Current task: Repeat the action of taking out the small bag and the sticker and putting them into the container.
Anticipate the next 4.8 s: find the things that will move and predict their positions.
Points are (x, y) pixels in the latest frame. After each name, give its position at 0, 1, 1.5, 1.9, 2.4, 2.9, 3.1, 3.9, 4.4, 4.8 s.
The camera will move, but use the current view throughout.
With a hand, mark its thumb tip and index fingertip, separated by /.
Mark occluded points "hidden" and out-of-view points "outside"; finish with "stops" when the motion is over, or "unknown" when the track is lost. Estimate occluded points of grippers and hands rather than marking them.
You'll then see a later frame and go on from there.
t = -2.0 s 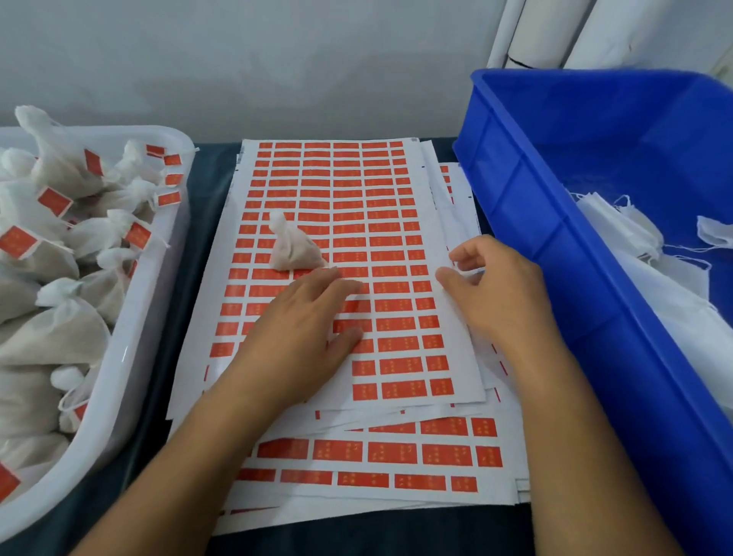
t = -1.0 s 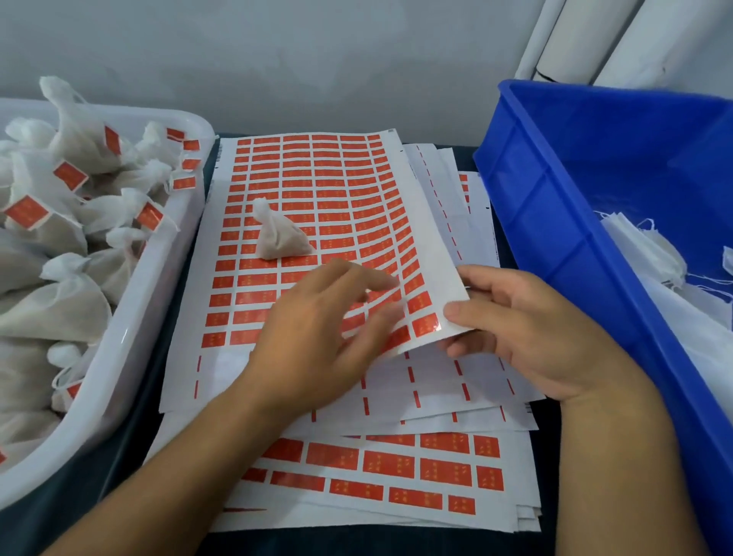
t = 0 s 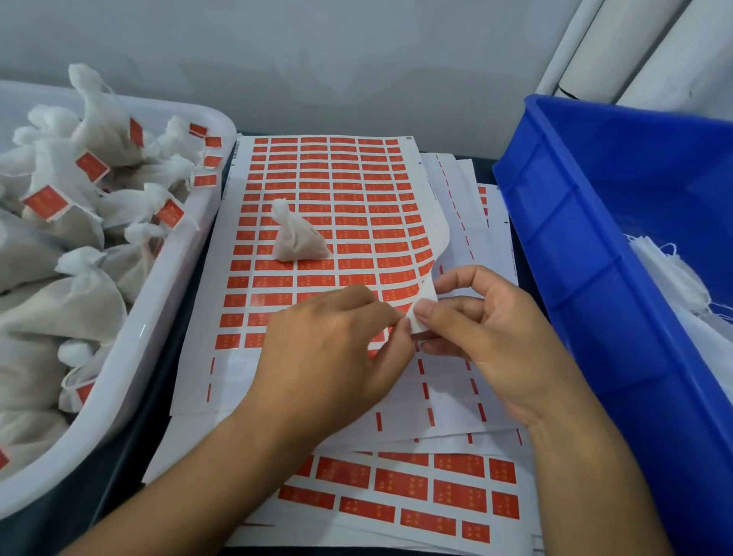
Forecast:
sheet of red stickers: (321, 252) (319, 252) (322, 253) (322, 251) (346, 271) (343, 278) stops
small white drawstring bag: (297, 237) (297, 237) (297, 237) (297, 237) (297, 237) (297, 237) (297, 237) (297, 237) (328, 262) (321, 278)
red sticker label: (404, 315) (402, 327) (409, 330) (392, 318) (360, 271) (347, 259) (343, 251) (375, 246) stops
left hand: (409, 323)/(400, 327) (408, 322)/(410, 344) (410, 323)/(409, 345) (384, 301)/(382, 323) (337, 255)/(347, 281) (351, 259)/(354, 264) (348, 264)/(350, 258) (320, 254)/(300, 207) (342, 262)/(340, 219) (358, 272)/(361, 233)
right hand: (424, 306)/(428, 286) (424, 319)/(426, 289) (432, 315)/(436, 287) (446, 317)/(444, 254) (479, 403)/(459, 377) (408, 264)/(419, 231) (350, 241)/(354, 238) (395, 243)/(403, 235) stops

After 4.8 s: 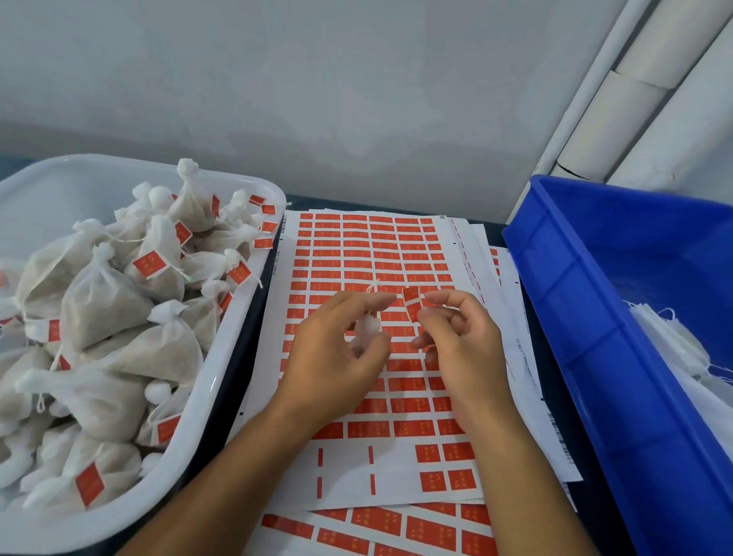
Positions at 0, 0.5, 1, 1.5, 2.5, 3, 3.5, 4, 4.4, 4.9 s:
small white drawstring bag: (366, 334) (385, 363) (394, 374) (391, 376) (387, 391) (368, 339) (367, 335) (372, 343) (359, 340) (361, 345)
red sticker label: (413, 304) (407, 308) (396, 325) (391, 330) (385, 326) (400, 311) (406, 307) (408, 305) (399, 304) (400, 307)
left hand: (393, 327)/(398, 294) (380, 331)/(403, 292) (393, 348)/(418, 297) (390, 328)/(412, 301) (403, 330)/(397, 274) (404, 319)/(389, 287) (403, 321)/(389, 305) (407, 327)/(405, 305) (394, 315)/(389, 301) (396, 310)/(398, 319)
right hand: (425, 303)/(427, 296) (416, 304)/(414, 297) (396, 324)/(415, 323) (398, 322)/(416, 324) (394, 320)/(397, 315) (413, 300)/(426, 298) (426, 294)/(434, 309) (426, 294)/(439, 312) (413, 298)/(432, 320) (408, 304)/(398, 290)

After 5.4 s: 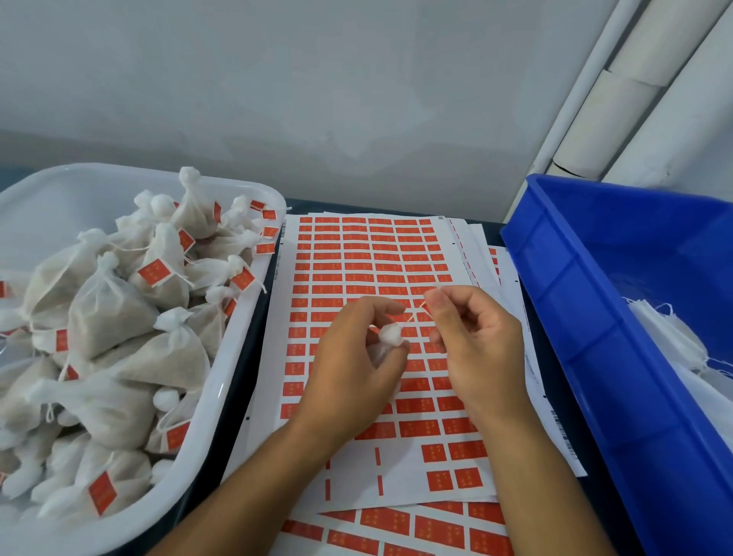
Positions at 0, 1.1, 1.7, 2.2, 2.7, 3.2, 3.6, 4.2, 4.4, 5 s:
small white drawstring bag: (384, 346) outside outside hidden hidden hidden hidden hidden hidden hidden
red sticker label: (425, 306) (21, 172) hidden hidden hidden hidden hidden hidden hidden hidden
small white drawstring bag: hidden hidden hidden hidden hidden hidden (654, 339) (659, 323) (669, 291) (467, 270)
right hand: (440, 289)/(431, 288) outside outside unknown

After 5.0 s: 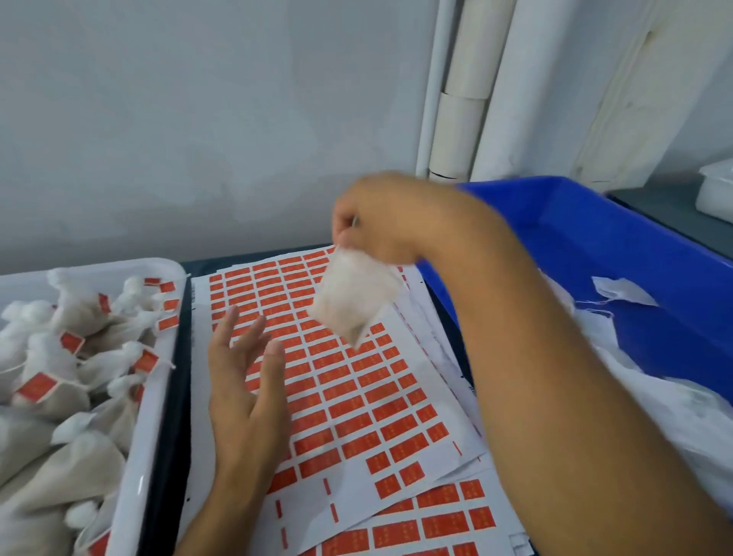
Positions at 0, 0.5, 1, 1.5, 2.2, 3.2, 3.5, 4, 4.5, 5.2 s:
small white drawstring bag: (354, 293) (296, 369) (292, 375) (295, 366) (309, 380) (283, 354) (276, 347) (283, 348) (295, 365) (316, 393)
left hand: (274, 332)/(239, 303) (276, 345)/(277, 343) (294, 343)/(277, 329) (321, 362)/(299, 349) (334, 372)/(314, 361) (300, 347)/(338, 361) (271, 344)/(308, 344) (290, 362)/(299, 376) (320, 377)/(326, 390) (293, 369)/(324, 397)
right hand: (350, 238)/(342, 248) (294, 331)/(292, 332) (313, 336)/(307, 351) (328, 329)/(321, 340) (347, 305)/(330, 320) (300, 351)/(291, 358) (296, 354)/(283, 356) (316, 339)/(314, 353) (303, 358)/(303, 377) (302, 372)/(306, 362)

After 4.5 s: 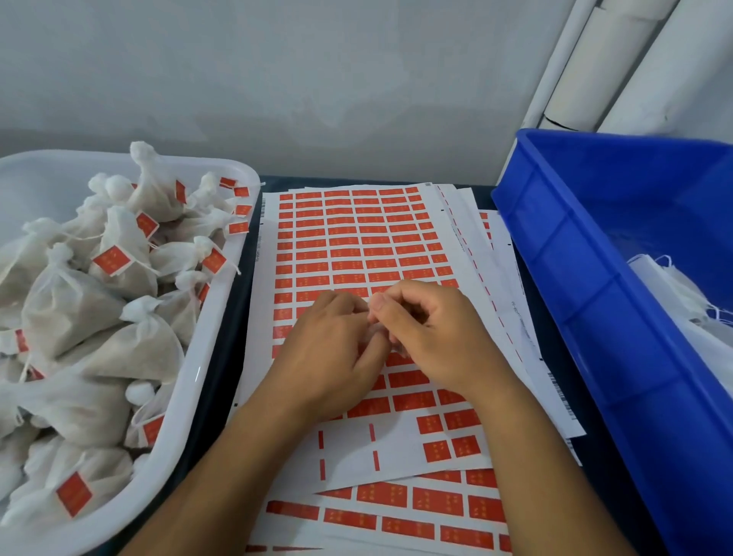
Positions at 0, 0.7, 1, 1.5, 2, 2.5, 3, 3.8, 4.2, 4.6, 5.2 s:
small white drawstring bag: (363, 300) (381, 336) (379, 334) (372, 322) (384, 320) (395, 301) (401, 301) (392, 315) (395, 316) (381, 313) (365, 327)
left hand: (386, 320)/(386, 335) (361, 304)/(389, 342) (352, 296)/(383, 323) (332, 288)/(364, 307) (375, 281)/(398, 300) (393, 285)/(401, 292) (377, 278)/(388, 292) (379, 301)/(375, 277) (382, 303)/(375, 291) (358, 290)/(367, 307) (311, 274)/(331, 298)
right hand: (375, 295)/(370, 316) (371, 310)/(377, 300) (369, 320)/(360, 307) (362, 332)/(349, 294) (382, 301)/(373, 291) (404, 277)/(392, 278) (407, 269)/(389, 268) (390, 272)/(370, 290) (390, 273)/(376, 295) (379, 280)/(373, 288) (358, 311)/(357, 304)

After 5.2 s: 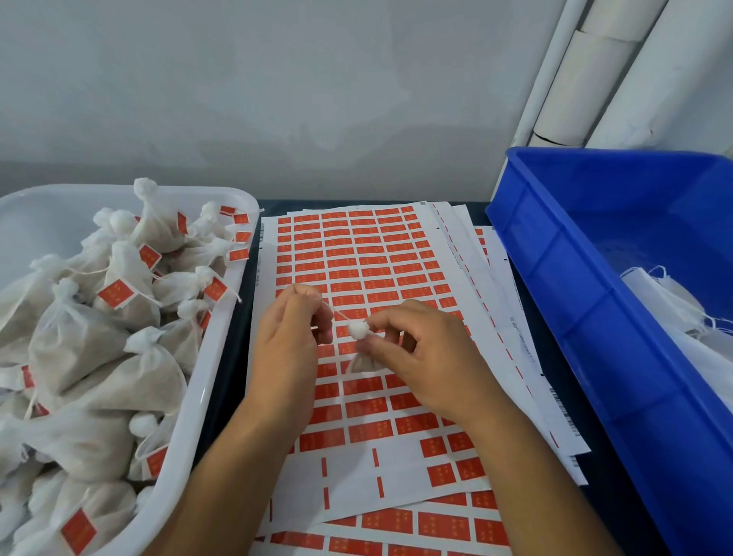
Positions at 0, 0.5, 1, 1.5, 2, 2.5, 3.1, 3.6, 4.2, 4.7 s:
small white drawstring bag: (364, 350) (390, 324) (405, 326) (404, 327) (419, 312) (412, 324) stops
red sticker label: hidden hidden hidden (285, 442) (301, 412) (285, 425) (290, 420) (292, 416) (329, 421) (426, 294)
left hand: (310, 299)/(330, 321) (333, 291)/(327, 288) (321, 436)/(286, 377) (318, 514)/(276, 438) (292, 466)/(260, 420) (280, 435)/(302, 424) (276, 423)/(293, 424) (285, 425)/(300, 427) (275, 436)/(252, 410) (375, 483)/(343, 448)
right hand: (357, 335)/(356, 327) (383, 308)/(401, 319) (406, 297)/(413, 300) (404, 298)/(411, 297) (395, 299)/(417, 271) (269, 454)/(286, 433) (278, 433)/(282, 415) (290, 418)/(294, 427) (314, 380)/(319, 401) (449, 279)/(427, 289)

